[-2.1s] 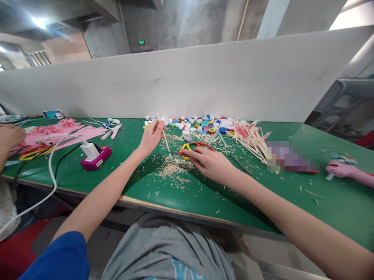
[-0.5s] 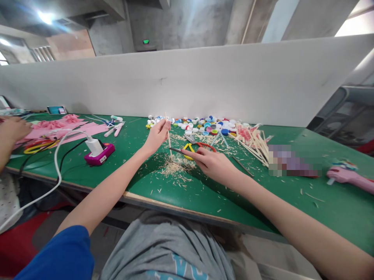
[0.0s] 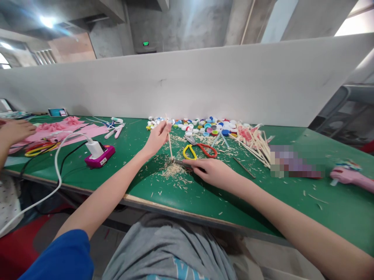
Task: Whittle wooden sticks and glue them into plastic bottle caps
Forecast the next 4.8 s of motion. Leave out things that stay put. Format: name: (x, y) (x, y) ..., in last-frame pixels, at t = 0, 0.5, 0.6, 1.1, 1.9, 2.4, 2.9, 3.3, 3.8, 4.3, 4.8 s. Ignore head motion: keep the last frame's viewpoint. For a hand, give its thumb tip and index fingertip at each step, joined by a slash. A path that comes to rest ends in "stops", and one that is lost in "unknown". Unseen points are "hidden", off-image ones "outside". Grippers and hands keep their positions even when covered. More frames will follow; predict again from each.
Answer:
red-handled utility knife: (188, 163) (184, 156) (185, 159) (184, 158) (185, 158) (186, 158) (187, 160) (187, 164) (187, 159) stops
right hand: (193, 166)/(182, 160) (193, 160)/(183, 152) (193, 161)/(182, 154) (192, 162)/(182, 155) (191, 160)/(185, 155) (191, 160)/(189, 162) (190, 162)/(200, 170) (191, 164)/(201, 172) (191, 160)/(198, 169) stops

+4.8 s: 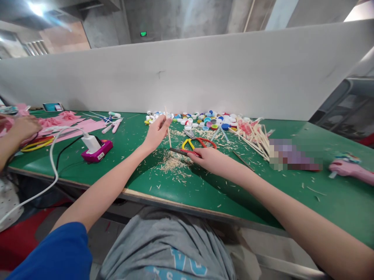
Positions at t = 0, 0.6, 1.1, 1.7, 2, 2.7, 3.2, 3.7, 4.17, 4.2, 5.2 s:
red-handled utility knife: (185, 152) (184, 151) (186, 157) (185, 157) (183, 152) (183, 149) (182, 144) (182, 141) stops
right hand: (187, 154)/(196, 162) (190, 151)/(196, 161) (190, 155)/(195, 164) (190, 155)/(194, 164) (190, 151)/(188, 154) (190, 148)/(184, 147) (192, 147)/(183, 139) (193, 146)/(184, 138) (192, 145)/(184, 140) stops

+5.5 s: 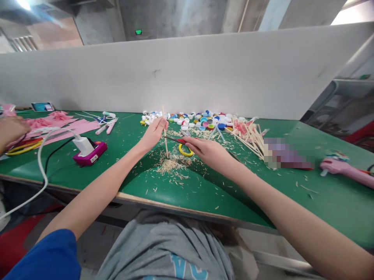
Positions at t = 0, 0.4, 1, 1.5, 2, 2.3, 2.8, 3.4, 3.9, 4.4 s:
red-handled utility knife: (178, 141) (180, 140) (182, 141) (191, 151) (182, 144) (180, 141) (178, 139) stops
left hand: (166, 118)/(166, 129) (171, 119)/(170, 131) (174, 121)/(173, 132) (170, 119)/(169, 130) stops
right hand: (187, 145)/(181, 140) (188, 142)/(181, 139) (189, 142)/(182, 140) (194, 150)/(191, 152) (192, 144)/(185, 144) (189, 143)/(181, 139) (186, 141)/(181, 141) (183, 139)/(179, 142) stops

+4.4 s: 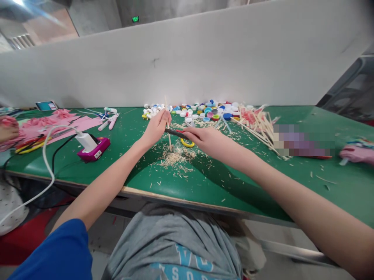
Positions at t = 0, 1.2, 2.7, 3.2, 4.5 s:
red-handled utility knife: (179, 134) (182, 148) (181, 142) (185, 150) (180, 145)
right hand: (185, 133)/(182, 137) (190, 145)/(187, 149) (186, 141)/(183, 142) (190, 149)/(188, 152) (188, 149)/(178, 141)

